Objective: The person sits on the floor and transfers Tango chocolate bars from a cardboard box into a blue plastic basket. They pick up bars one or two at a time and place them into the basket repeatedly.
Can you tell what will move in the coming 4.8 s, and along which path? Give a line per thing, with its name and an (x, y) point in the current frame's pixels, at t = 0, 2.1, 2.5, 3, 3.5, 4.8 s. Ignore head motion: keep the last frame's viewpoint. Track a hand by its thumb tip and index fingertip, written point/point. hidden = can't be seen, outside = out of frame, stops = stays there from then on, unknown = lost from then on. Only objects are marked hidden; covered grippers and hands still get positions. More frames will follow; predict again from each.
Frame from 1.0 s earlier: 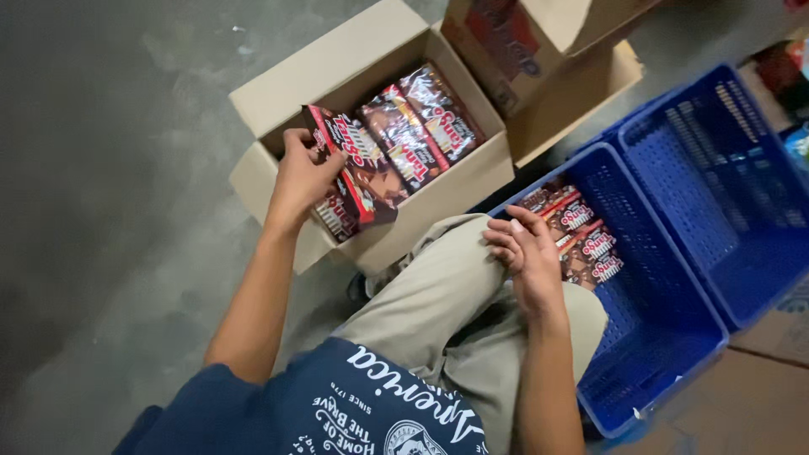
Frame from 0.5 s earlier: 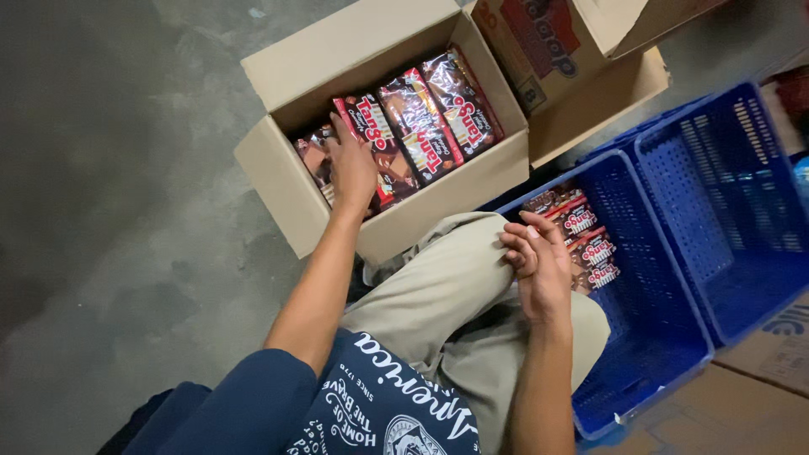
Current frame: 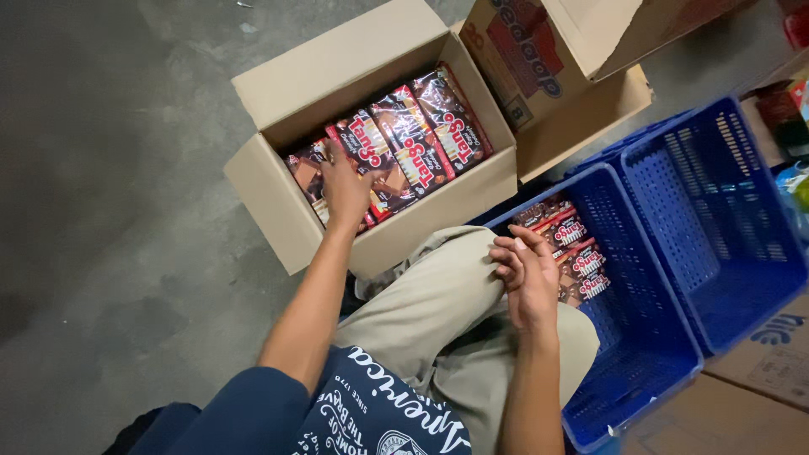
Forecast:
Tango chocolate wafer pack: (370, 164) hidden (213, 306) stops
Tango chocolate wafer pack: (576, 264) (475, 93) (419, 96) (263, 287) (205, 398) (212, 365)
left hand: (381, 180)/(329, 145) (291, 297)/(255, 282) (294, 263)/(264, 250) (317, 279)/(243, 269) (221, 382)/(165, 393) (272, 323)/(203, 344)
right hand: (519, 247)/(516, 233) (449, 119)/(475, 125) (417, 148)/(431, 105) (331, 323)/(301, 235) (313, 331)/(287, 279) (322, 305)/(301, 267)

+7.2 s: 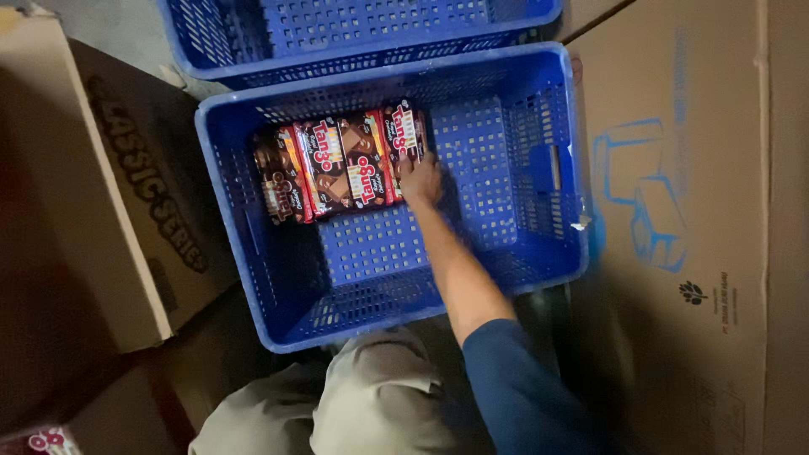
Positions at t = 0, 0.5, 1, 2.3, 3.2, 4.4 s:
Tango chocolate wafer pack: (406, 148) (370, 166) (136, 425) (2, 454) outside outside
Tango chocolate wafer pack: hidden hidden (389, 172) (389, 172) (389, 172) (395, 151)
right hand: (401, 155)/(423, 161) (378, 176)/(384, 157) (180, 427)/(171, 399) outside outside (380, 182)/(392, 170)

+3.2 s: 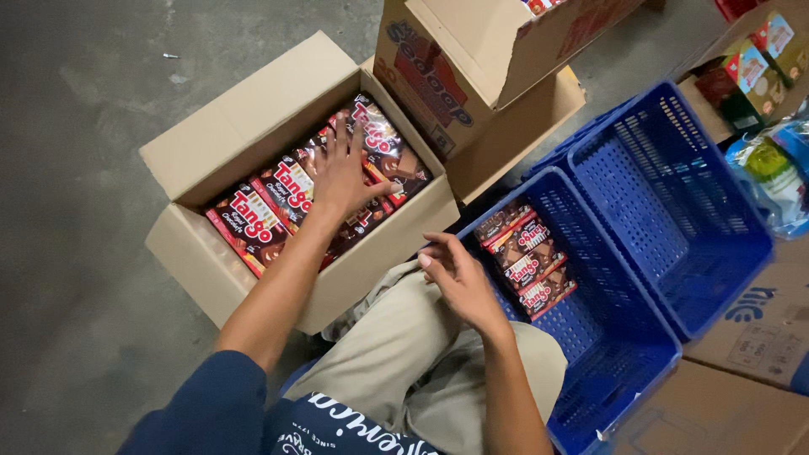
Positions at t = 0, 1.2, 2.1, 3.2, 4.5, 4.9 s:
Tango chocolate wafer pack: (546, 289) (562, 290) (561, 256) (316, 203) (346, 185) (347, 183)
left hand: (403, 196)/(359, 127) (434, 215)/(444, 165) (445, 215)/(455, 173) (338, 213)/(286, 193) (380, 223)/(318, 140) (378, 230)/(335, 157)
right hand: (422, 265)/(426, 242) (535, 290)/(539, 294) (553, 268)/(553, 265) (442, 233)/(440, 218) (446, 246)/(448, 225) (441, 250)/(446, 229)

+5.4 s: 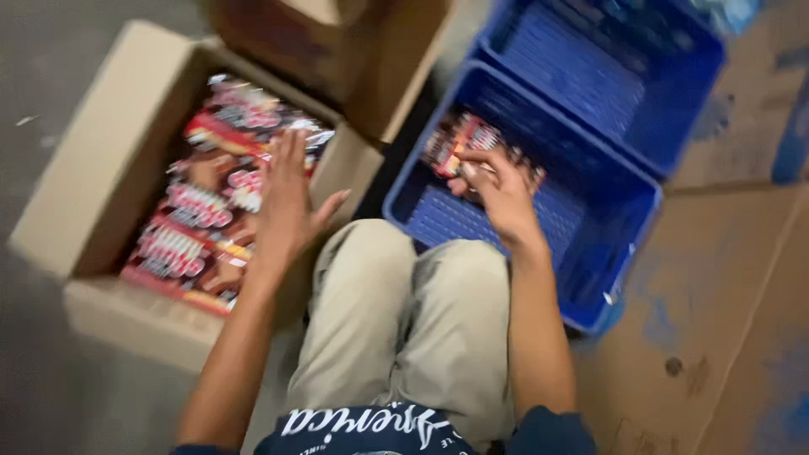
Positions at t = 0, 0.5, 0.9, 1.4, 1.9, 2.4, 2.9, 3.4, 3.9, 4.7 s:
Tango chocolate wafer pack: (476, 152) (476, 152) (480, 157) (486, 158) (437, 140) (262, 230) (217, 231) (217, 227) (211, 227) (218, 224)
left hand: (347, 203)/(304, 138) (347, 205)/(327, 143) (331, 208)/(301, 160) (340, 208)/(320, 149) (334, 210)/(309, 172) (273, 242)/(241, 217) (225, 239)/(186, 248) (235, 233)/(196, 252) (263, 259)/(163, 228) (286, 261)/(188, 203)
right hand: (468, 176)/(462, 160) (483, 190)/(490, 190) (471, 160)/(488, 175) (489, 161)/(494, 162) (450, 153)/(454, 142) (302, 223)/(299, 207) (317, 218)/(312, 205) (318, 219)/(313, 206) (309, 223)/(307, 206) (305, 222)/(301, 207)

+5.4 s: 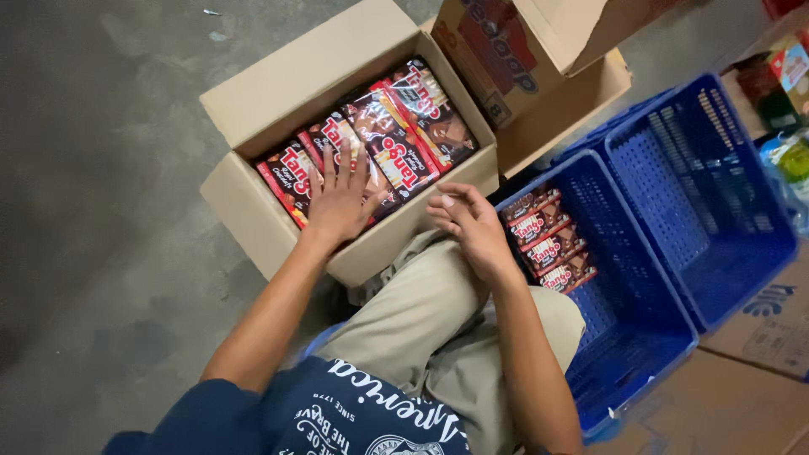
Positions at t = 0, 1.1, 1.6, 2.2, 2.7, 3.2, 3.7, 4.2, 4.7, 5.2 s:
Tango chocolate wafer pack: (538, 225) (544, 223) (539, 208) (572, 201) (436, 179) (312, 179) (293, 185) (295, 184) (299, 186) (299, 189)
left hand: (390, 199)/(364, 157) (434, 205)/(427, 160) (439, 206)/(434, 163) (449, 203)/(449, 166) (330, 188)/(316, 162) (267, 199)/(244, 174) (265, 196)/(243, 173) (267, 196)/(245, 174) (259, 190)/(238, 167) (264, 191)/(242, 167)
right hand: (447, 204)/(443, 191) (531, 214)/(526, 221) (542, 201)/(535, 209) (574, 211)/(568, 211) (447, 191)/(452, 169) (318, 183)/(333, 160) (318, 197)/(327, 163) (304, 205)/(323, 172) (281, 198)/(281, 153) (287, 203)/(286, 160)

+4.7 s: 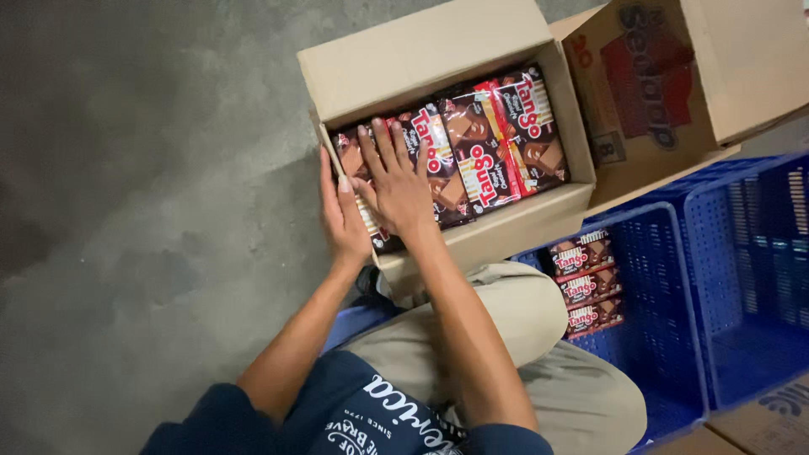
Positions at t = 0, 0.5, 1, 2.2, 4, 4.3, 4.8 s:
Tango chocolate wafer pack: (374, 181) (372, 182) (370, 182) (353, 180) stops
Tango chocolate wafer pack: (593, 318) (593, 318) (593, 318) (593, 318) (589, 355) (615, 351) (625, 280)
left hand: (343, 185)/(323, 152) (346, 186)/(327, 152) (345, 188)/(326, 157) (486, 223)/(499, 181) (531, 249)/(578, 235) (579, 276)/(616, 264) (593, 296)/(590, 234)
right hand: (351, 187)/(362, 138) (355, 193)/(365, 147) (355, 195)/(359, 153) (582, 300)/(587, 271) (581, 352)/(577, 358) (611, 358)/(603, 355) (633, 327)/(636, 298)

